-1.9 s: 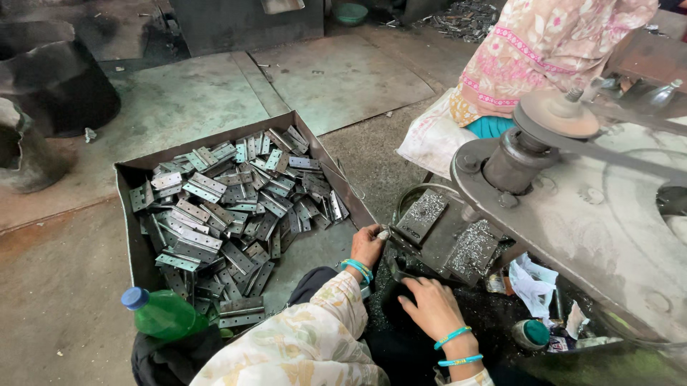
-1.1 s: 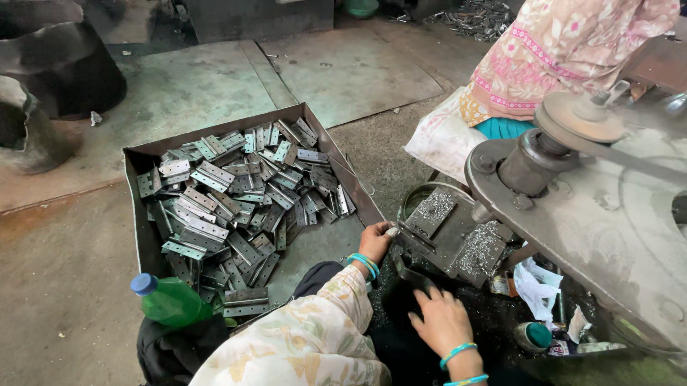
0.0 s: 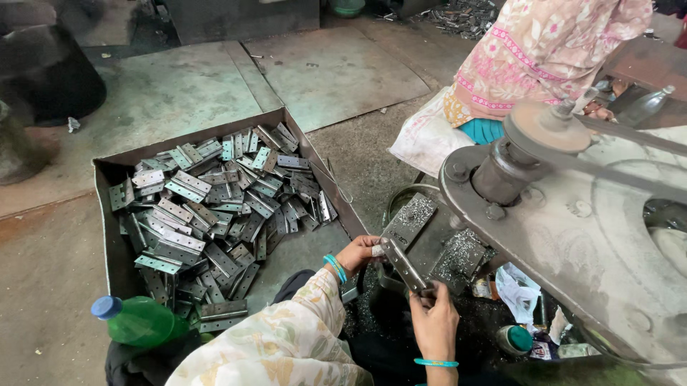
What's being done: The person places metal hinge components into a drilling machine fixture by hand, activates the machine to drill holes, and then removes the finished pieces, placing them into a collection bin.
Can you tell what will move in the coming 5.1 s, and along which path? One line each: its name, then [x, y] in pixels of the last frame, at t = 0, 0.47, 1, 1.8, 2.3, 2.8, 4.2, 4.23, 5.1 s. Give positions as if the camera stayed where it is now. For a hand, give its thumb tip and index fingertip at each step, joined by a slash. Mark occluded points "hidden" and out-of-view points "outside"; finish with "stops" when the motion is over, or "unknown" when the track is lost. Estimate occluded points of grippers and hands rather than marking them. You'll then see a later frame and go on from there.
steel hinge with holes: [404, 267] [404, 269] [402, 271] [402, 270] [403, 271] [403, 270] [416, 268] stops
left hand: [385, 249]/[393, 246] [388, 251]/[398, 248] [390, 252]/[399, 247] [391, 252]/[400, 247] [391, 252]/[399, 248] [391, 252]/[400, 249] [401, 254]/[409, 248] stops
right hand: [412, 292]/[426, 284] [413, 295]/[418, 287] [410, 298]/[415, 292] [411, 298]/[416, 292] [412, 297]/[416, 292] [412, 297]/[417, 292] [422, 290]/[431, 269] [423, 289]/[431, 269] [426, 283]/[431, 268]

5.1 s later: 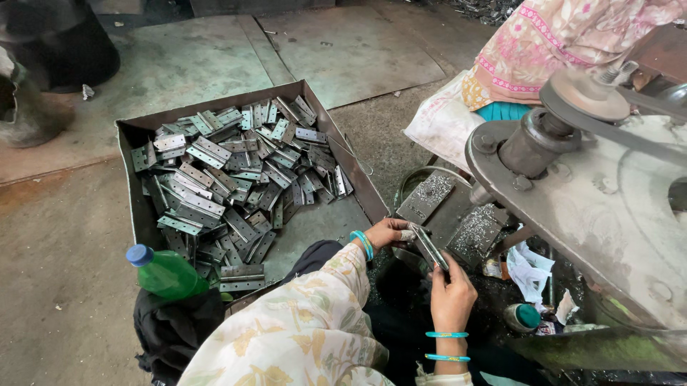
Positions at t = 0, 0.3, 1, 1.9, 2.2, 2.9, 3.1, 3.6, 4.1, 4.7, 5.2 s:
steel hinge with holes: [427, 247] [426, 245] [424, 252] [414, 250] [411, 253] [406, 257] [408, 252] [414, 255] [417, 256] [431, 243] [424, 241]
left hand: [410, 236]/[419, 230] [406, 225]/[413, 220] [372, 219]/[373, 183] [369, 210]/[356, 193] [377, 219]/[373, 200] [391, 210]/[391, 184] [404, 199]/[403, 162] [405, 202]/[408, 162] [403, 206]/[396, 168] [411, 213]/[407, 178] [412, 221]/[413, 187]
right hand: [438, 265]/[444, 250] [438, 264]/[443, 251] [434, 266]/[440, 253] [425, 264]/[431, 251] [422, 265]/[427, 253] [416, 263]/[417, 258] [417, 261]/[419, 254] [424, 263]/[428, 256] [425, 262]/[427, 254] [439, 260]/[439, 242] [426, 266]/[425, 241]

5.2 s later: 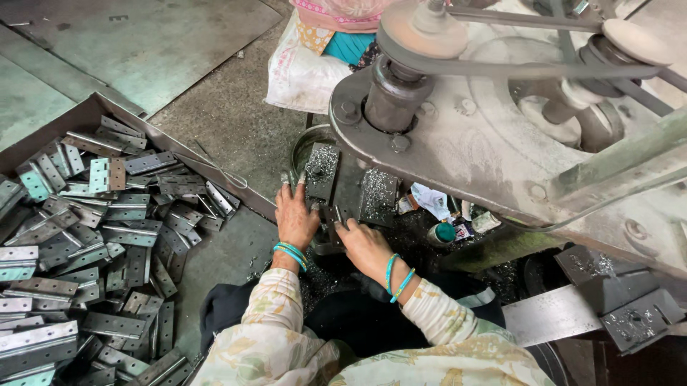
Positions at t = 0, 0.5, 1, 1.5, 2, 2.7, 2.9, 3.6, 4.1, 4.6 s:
bent dark metal bar tool: [326, 249] [326, 249] [326, 249] [340, 263] stops
right hand: [351, 247]/[339, 223] [346, 242]/[339, 212] [345, 285]/[347, 252] [346, 278]/[353, 263] stops

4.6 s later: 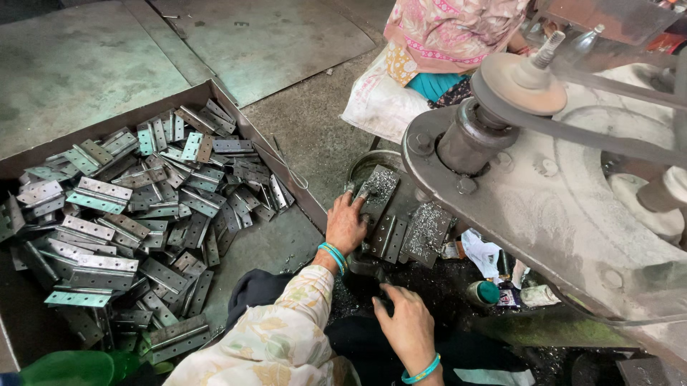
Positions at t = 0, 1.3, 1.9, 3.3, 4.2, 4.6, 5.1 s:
left hand: [365, 221]/[364, 194] [365, 221]/[364, 195] [365, 220]/[362, 195] [363, 218]/[361, 193] [363, 221]/[360, 196] [371, 231]/[369, 209] [372, 251]/[377, 230]

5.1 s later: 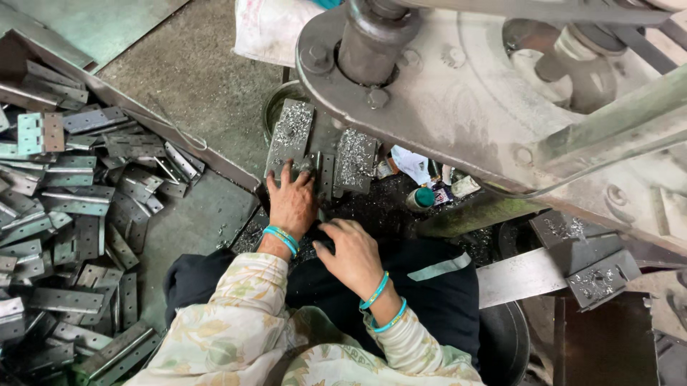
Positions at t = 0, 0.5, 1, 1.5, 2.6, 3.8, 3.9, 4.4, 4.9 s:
steel hinge with holes: [320, 177] [322, 167] [326, 163] [322, 157] [324, 150] [325, 134] [325, 134] [327, 142] [327, 142]
bent dark metal bar tool: [321, 219] [323, 217] [319, 220] [323, 227] [318, 224] [315, 221] [318, 229] [324, 236] [308, 238]
left hand: [313, 200]/[312, 176] [313, 186]/[313, 173] [317, 181]/[316, 173] [317, 179]/[315, 170] [317, 172]/[318, 159] [321, 166]/[321, 151] [322, 166]/[322, 151] [315, 179]/[315, 158] [189, 244]/[173, 225]
right hand: [316, 244]/[323, 227] [318, 246]/[325, 229] [314, 246]/[319, 228] [324, 267]/[329, 244] [321, 255]/[329, 234] [318, 241]/[325, 222] [322, 260]/[328, 241] [327, 255]/[332, 235] [329, 247]/[331, 232]

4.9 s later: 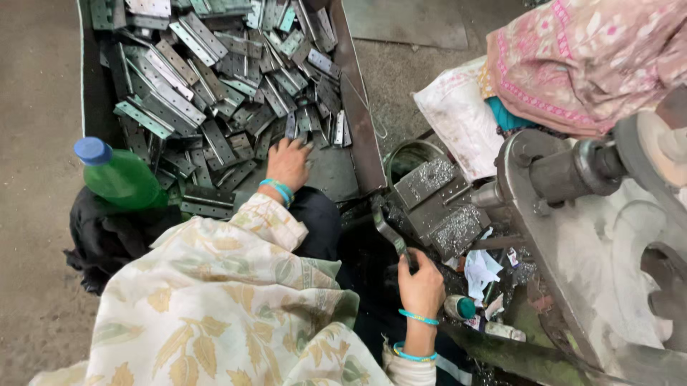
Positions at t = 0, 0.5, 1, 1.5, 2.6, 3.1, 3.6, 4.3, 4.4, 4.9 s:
bent dark metal bar tool: [393, 236] [396, 239] [393, 231] [390, 232] [392, 230] [404, 239] [407, 239] [394, 254] [394, 254] [381, 261]
left hand: [306, 164]/[311, 145] [247, 169]/[251, 149] [266, 198]/[274, 181] [205, 201]/[212, 183] [217, 167]/[232, 152] [413, 189]/[429, 174] [399, 220]/[406, 211] [412, 214]/[422, 203] stops
right hand: [403, 254]/[410, 248] [406, 261]/[413, 255] [407, 253]/[413, 247] [403, 254]/[409, 247] [391, 255]/[399, 249] [394, 251]/[404, 245] [392, 250]/[403, 243] [370, 276]/[389, 261] [372, 273]/[389, 261] [360, 287]/[369, 276]

